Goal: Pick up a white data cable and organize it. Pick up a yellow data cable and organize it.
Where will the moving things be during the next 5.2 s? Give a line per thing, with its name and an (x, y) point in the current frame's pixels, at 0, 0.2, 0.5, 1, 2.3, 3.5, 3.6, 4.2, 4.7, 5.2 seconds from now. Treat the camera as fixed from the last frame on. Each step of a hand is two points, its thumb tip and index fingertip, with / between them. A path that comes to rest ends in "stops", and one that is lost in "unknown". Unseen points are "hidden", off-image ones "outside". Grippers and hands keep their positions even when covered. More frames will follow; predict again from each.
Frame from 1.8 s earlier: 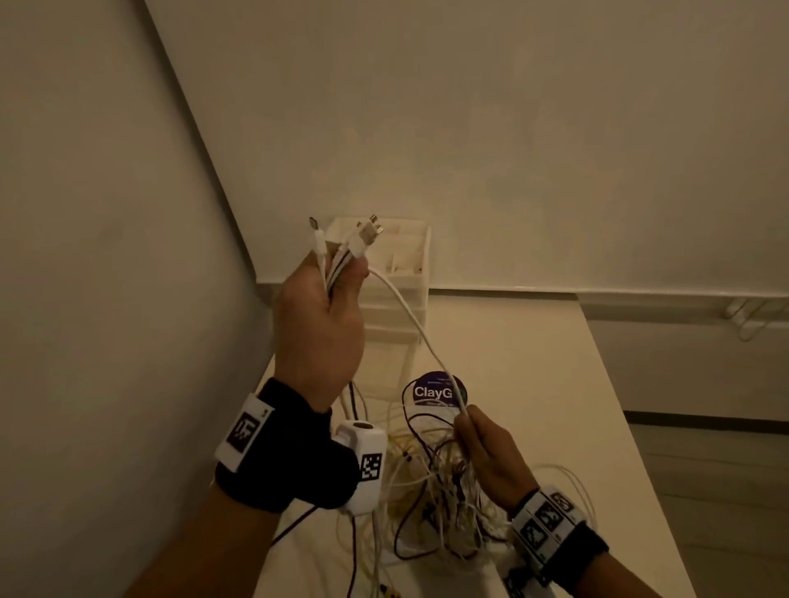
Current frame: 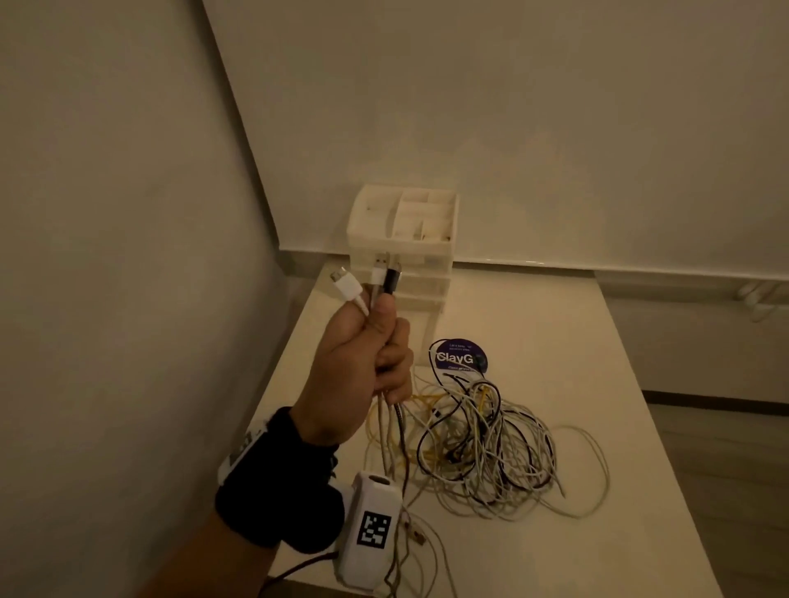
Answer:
bundle of data cables: (382, 333) (424, 383) (412, 418) (366, 439) (310, 443) (447, 365) (441, 365) (444, 335) (412, 250) (467, 334)
tangled pile of cables: (487, 446) (487, 446) (487, 446) (487, 446) (487, 446) (494, 451) (499, 460) (486, 441) (494, 445) (497, 440)
yellow data cable: (413, 413) (413, 413) (413, 413) (413, 413) (381, 426) (455, 353) (449, 357) (463, 385) (473, 299) (477, 378)
left hand: (391, 297)/(386, 333) (438, 337)/(438, 371) (414, 354)/(427, 402) (347, 332)/(343, 381) (303, 374)/(313, 415) (452, 299)/(468, 331) (430, 283)/(450, 317) (480, 348)/(481, 339) (436, 240)/(443, 251) (481, 341)/(501, 331)

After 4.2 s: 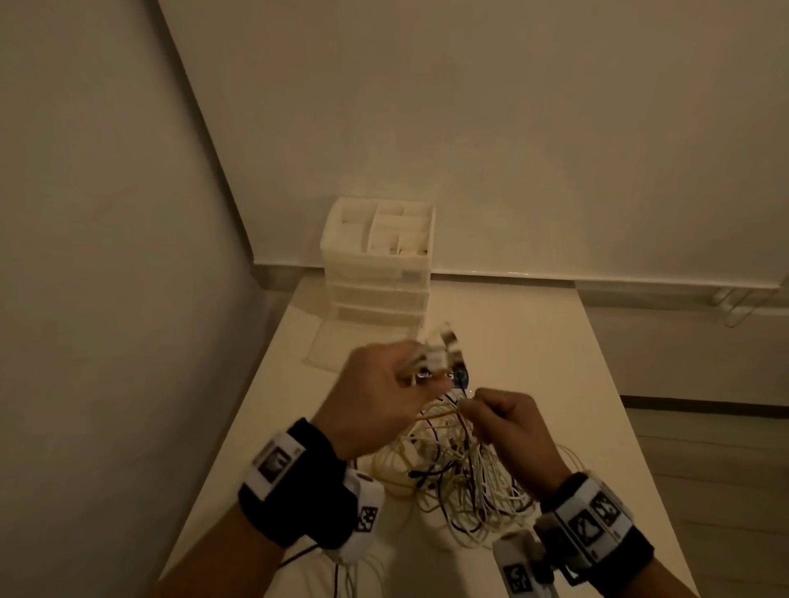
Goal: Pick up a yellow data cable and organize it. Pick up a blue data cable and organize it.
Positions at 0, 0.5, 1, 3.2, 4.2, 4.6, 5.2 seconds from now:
bundle of data cables: (413, 367) (374, 281) (438, 365) (430, 463) (301, 472) (254, 564) (221, 545)
yellow data cable: (438, 414) (452, 325) (460, 407) (466, 566) outside outside outside
left hand: (451, 381)/(451, 371) (400, 269)/(406, 282) (452, 372)/(472, 361) (444, 386)/(436, 416) (241, 386)/(250, 428) (237, 440)/(242, 469) (208, 441)/(209, 480)
right hand: (460, 403)/(494, 433) (482, 394)/(474, 433) (472, 393)/(503, 427) outside/(568, 533) outside outside/(368, 579) (403, 492)/(402, 481)

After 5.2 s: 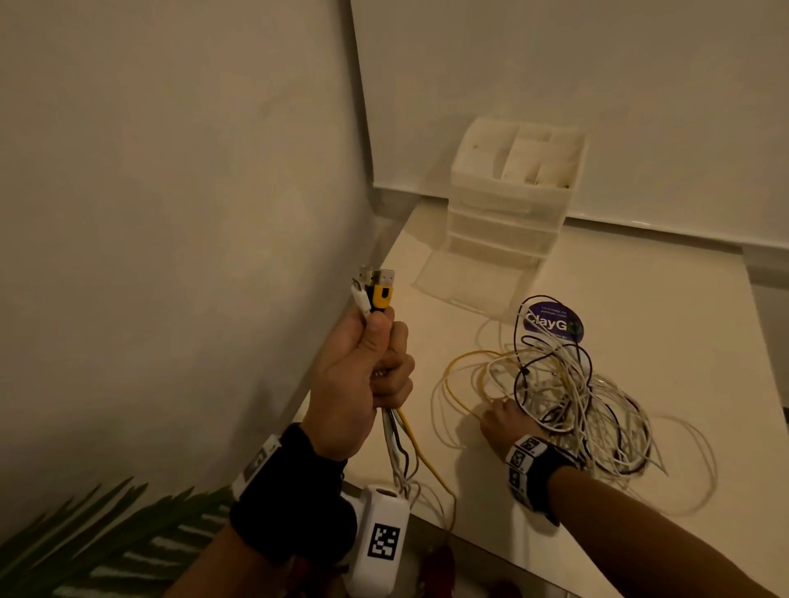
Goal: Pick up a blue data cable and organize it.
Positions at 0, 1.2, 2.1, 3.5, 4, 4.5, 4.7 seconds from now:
bundle of data cables: (387, 401) (608, 263) (542, 174) (604, 269) (562, 285) (550, 378) (554, 402)
tangled pile of cables: (573, 404) (593, 388) (567, 418) (608, 420) (600, 445) stops
yellow data cable: (422, 456) hidden (541, 322) hidden (561, 430) (580, 486) hidden
dark blue data cable: (530, 388) (575, 361) (516, 299) (597, 297) (630, 448) (541, 482) (519, 461)
left hand: (382, 313)/(380, 346) (649, 250)/(652, 269) (573, 151)/(557, 193) (641, 279)/(632, 275) (615, 270)/(585, 288) (602, 289)/(566, 317) (633, 328)/(581, 364)
right hand: (501, 422)/(499, 413) (640, 267)/(690, 285) (586, 322)/(586, 348) (683, 268)/(703, 325) (746, 523)/(709, 541) outside/(704, 515) (513, 456)/(512, 394)

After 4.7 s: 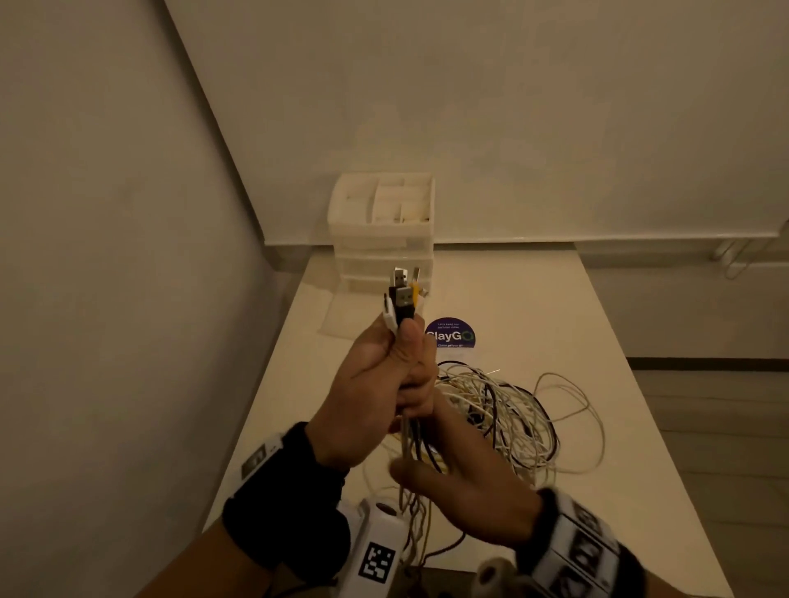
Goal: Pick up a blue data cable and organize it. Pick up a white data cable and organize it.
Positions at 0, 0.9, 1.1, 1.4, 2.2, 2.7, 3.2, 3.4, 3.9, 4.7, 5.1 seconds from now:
bundle of data cables: (407, 395) (331, 442) (343, 445) (355, 429) (403, 341) (420, 328) (334, 280) (400, 277) (444, 292) (455, 304) (389, 237)
tangled pile of cables: (499, 422) (499, 422) (499, 422) (499, 422) (466, 419) (464, 410) (474, 415) (480, 412) (489, 405) (484, 410) (483, 416)
dark blue data cable: (429, 462) (362, 498) (373, 499) (383, 497) hidden hidden hidden hidden hidden hidden hidden
white data cable: hidden hidden hidden (441, 445) (439, 333) (439, 330) (407, 343) (454, 358) (471, 319) (461, 347) (441, 290)
left hand: (426, 319)/(415, 357) (300, 340)/(299, 379) (321, 349)/(321, 388) (338, 333)/(344, 374) (428, 284)/(413, 312) (430, 267)/(443, 301) (315, 184)/(326, 222) (437, 277)/(432, 283) (472, 293)/(473, 297) (487, 298)/(476, 313) (410, 224)/(417, 247)
right hand: (392, 453)/(387, 400) (382, 576)/(393, 566) (411, 587)/(403, 555) (449, 485)/(437, 458) (450, 341)/(429, 321) (441, 326)/(449, 331) (478, 356)/(488, 384) (477, 330)/(500, 357) (484, 306)/(477, 339) (482, 308)/(493, 336) (482, 313)/(480, 342)

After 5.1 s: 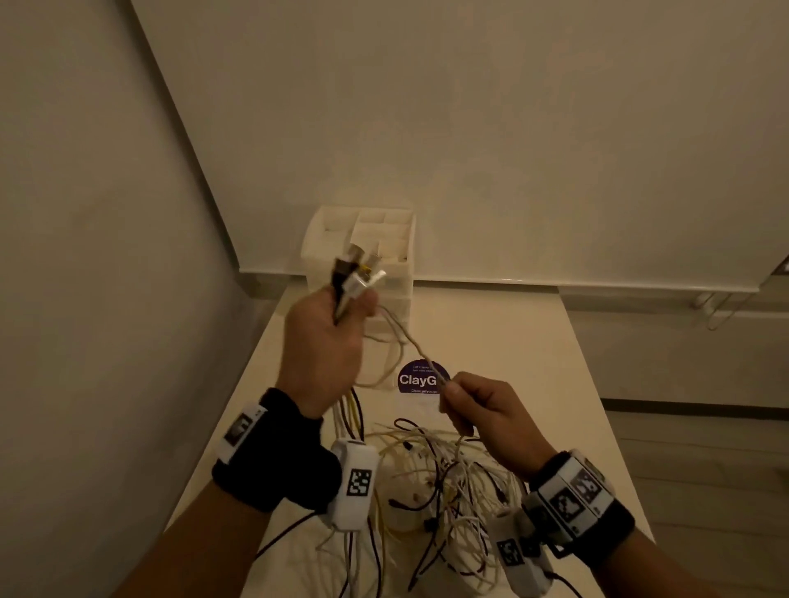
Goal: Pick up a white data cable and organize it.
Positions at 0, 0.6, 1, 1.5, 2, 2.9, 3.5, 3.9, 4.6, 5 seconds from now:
bundle of data cables: (345, 302) (419, 359) (328, 272) (403, 351) (323, 282) (310, 382) (301, 455) (212, 452) (157, 485) (159, 474)
white data cable: (413, 343) (470, 396) (409, 323) (462, 417) (416, 325) hidden hidden hidden (338, 570) (337, 576)
left hand: (370, 287)/(376, 314) (435, 359)/(444, 338) (367, 256)/(360, 235) (433, 352)/(445, 333) (363, 260)/(369, 264) unknown
right hand: (449, 382)/(446, 414) (463, 342)/(477, 374) (450, 383)/(448, 413) (450, 372)/(461, 406) (459, 391)/(452, 422) unknown

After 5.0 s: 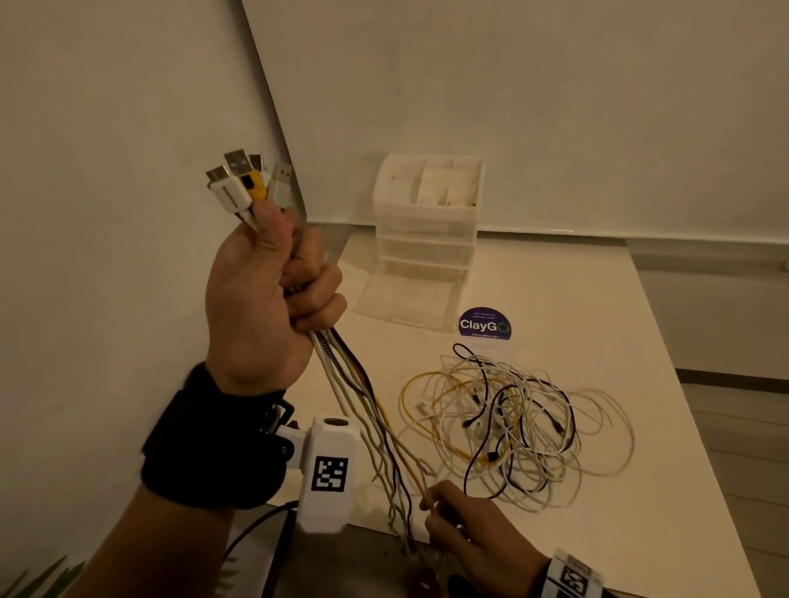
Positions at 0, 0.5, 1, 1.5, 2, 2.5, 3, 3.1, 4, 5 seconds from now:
bundle of data cables: (316, 327) (317, 351) (306, 365) (283, 385) (257, 382) (284, 356) (329, 333) (334, 330) (372, 311) (352, 237)
tangled pile of cables: (505, 425) (505, 425) (505, 425) (505, 425) (505, 425) (505, 425) (502, 402) (497, 405) (469, 396) (502, 395)
white data cable: (413, 466) (410, 452) (415, 508) hidden hidden hidden hidden hidden hidden hidden
white data cable: hidden hidden hidden hidden hidden (434, 437) (478, 387) (486, 363) (463, 292) (413, 297)
left hand: (267, 202)/(281, 267) (273, 226)/(281, 289) (273, 242)/(276, 303) (279, 289)/(279, 339) (255, 299)/(256, 346) (288, 278)/(285, 326) (339, 261)/(333, 299) (346, 259)/(338, 299) (389, 247)/(379, 280) (312, 140)/(331, 181)
right hand: (427, 510)/(425, 512) (432, 464)/(423, 478) (435, 554)/(447, 559) (439, 470)/(416, 472) (437, 468)/(432, 452) (455, 451)/(456, 452) (481, 408)/(491, 403) (488, 385)/(498, 378) (483, 295)/(496, 307) (455, 344)/(458, 378)

